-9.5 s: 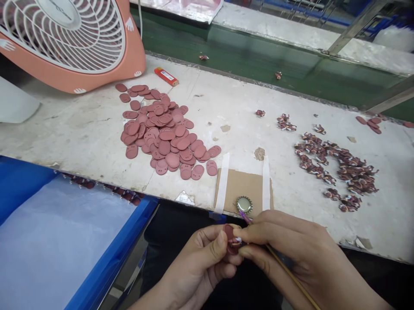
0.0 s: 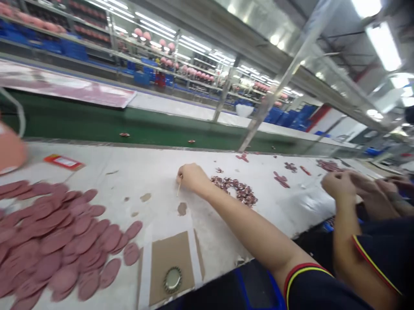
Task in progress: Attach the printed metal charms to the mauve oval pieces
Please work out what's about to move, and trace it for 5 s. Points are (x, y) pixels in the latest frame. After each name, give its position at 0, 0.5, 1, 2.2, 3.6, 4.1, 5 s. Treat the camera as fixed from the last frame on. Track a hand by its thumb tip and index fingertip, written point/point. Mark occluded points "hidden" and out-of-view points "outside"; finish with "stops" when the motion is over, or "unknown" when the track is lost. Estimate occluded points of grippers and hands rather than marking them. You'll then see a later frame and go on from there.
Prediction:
wooden applicator stick with purple tip: (179, 183) (210, 224) (239, 303) outside outside outside outside
printed metal charm: hidden hidden (196, 294) outside outside outside outside
right hand: (177, 180)/(181, 176) (195, 207)/(196, 204) (198, 301)/(192, 295) outside outside unknown

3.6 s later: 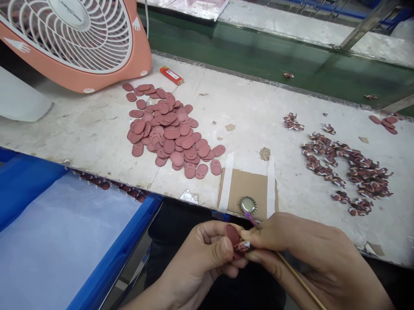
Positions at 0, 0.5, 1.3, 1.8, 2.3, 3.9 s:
wooden applicator stick with purple tip: (287, 265) (286, 270) (285, 277) (296, 299) hidden (277, 254)
mauve oval piece: (232, 238) (231, 241) (229, 246) (223, 264) (214, 248) (221, 237)
printed metal charm: (243, 246) (241, 251) (239, 259) (235, 293) (227, 269) (230, 236)

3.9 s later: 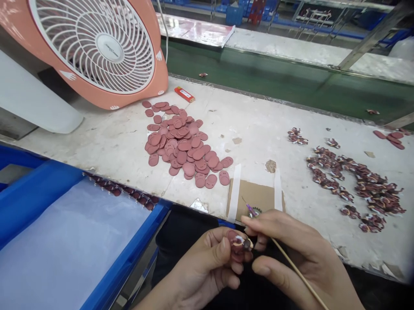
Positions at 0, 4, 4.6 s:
wooden applicator stick with purple tip: (287, 257) (314, 260) (337, 266)
mauve oval piece: hidden (256, 270) (237, 234)
left hand: (230, 240)/(242, 245) (251, 268)/(262, 273) (234, 233)/(236, 238)
right hand: (253, 256)/(239, 228) (298, 251)/(282, 229) (305, 245)/(283, 229)

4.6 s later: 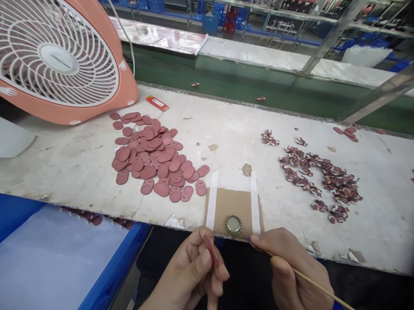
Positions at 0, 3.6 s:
wooden applicator stick with purple tip: (301, 275) (289, 290)
mauve oval piece: (212, 252) (216, 263)
left hand: (207, 252)/(211, 257) (222, 273)/(222, 250)
right hand: (274, 255)/(254, 240) (295, 275)/(262, 264)

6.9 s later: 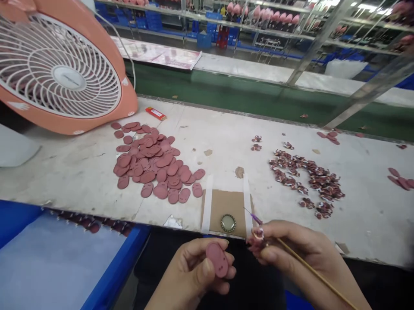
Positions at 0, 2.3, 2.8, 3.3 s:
wooden applicator stick with purple tip: (299, 259) hidden hidden (265, 273)
printed metal charm: (257, 240) hidden hidden (231, 261)
right hand: (259, 246)/(253, 239) outside outside (244, 262)/(236, 270)

